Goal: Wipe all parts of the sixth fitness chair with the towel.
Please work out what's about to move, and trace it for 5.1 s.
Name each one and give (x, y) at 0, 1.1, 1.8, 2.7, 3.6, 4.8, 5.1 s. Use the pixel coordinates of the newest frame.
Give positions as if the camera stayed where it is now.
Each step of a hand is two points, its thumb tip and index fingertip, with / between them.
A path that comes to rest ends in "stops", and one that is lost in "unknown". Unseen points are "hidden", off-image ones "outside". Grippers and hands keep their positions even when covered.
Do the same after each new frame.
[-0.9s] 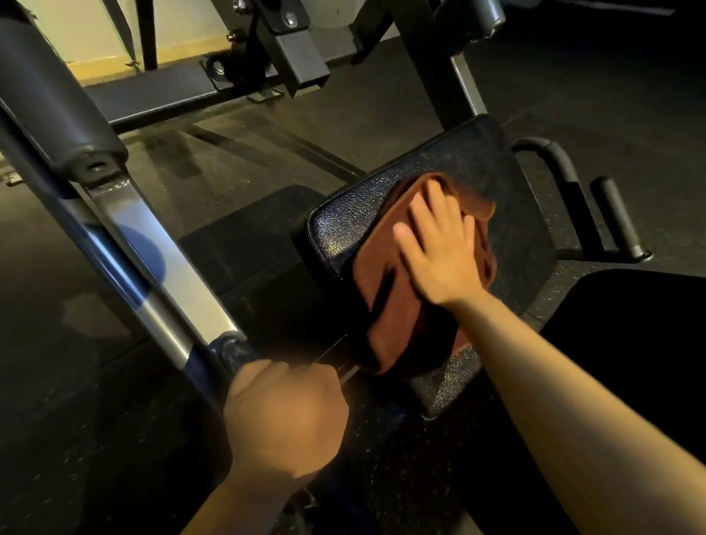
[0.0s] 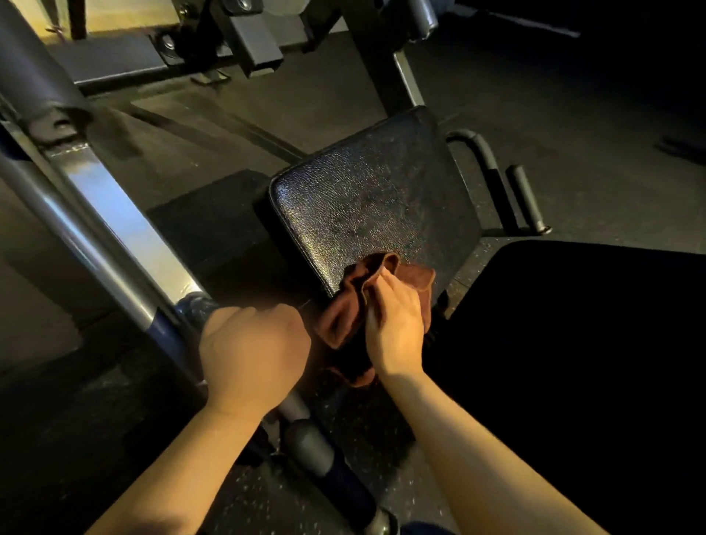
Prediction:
reddish-brown towel: (370, 303) (546, 358) outside hidden hidden hidden hidden
left hand: (285, 310)/(286, 324) (494, 433)/(482, 406) outside unknown
right hand: (367, 294)/(363, 280) (502, 407)/(499, 362) outside unknown

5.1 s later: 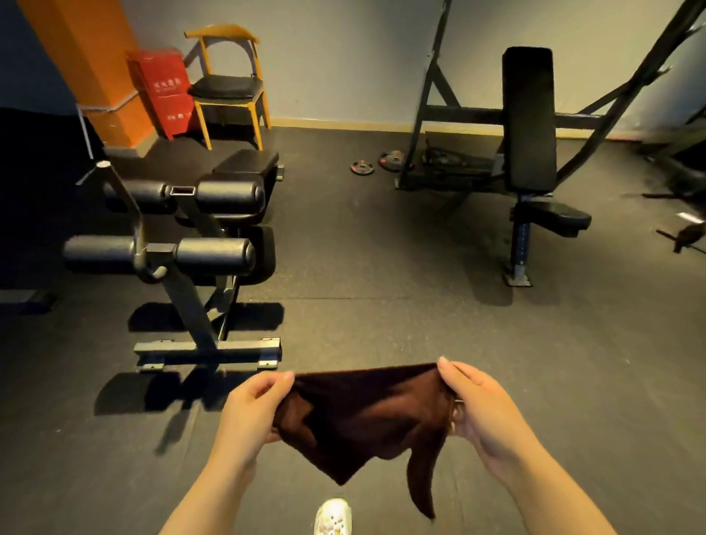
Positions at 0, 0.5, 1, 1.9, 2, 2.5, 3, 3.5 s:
reddish-brown towel: (366, 417) (426, 240) (471, 160) (487, 73) (494, 68) (501, 63) (502, 60) (495, 74)
left hand: (291, 373)/(305, 382) (419, 220)/(425, 224) (456, 143)/(457, 139) (482, 65)/(482, 65) (488, 59)/(489, 59) (493, 61)/(492, 59) (496, 59)/(493, 55) (487, 67)/(488, 67)
right hand: (434, 365)/(422, 385) (429, 229)/(431, 225) (472, 150)/(465, 147) (498, 69)/(493, 69) (504, 63)/(500, 63) (513, 61)/(510, 59) (509, 63)/(505, 61) (501, 71)/(499, 73)

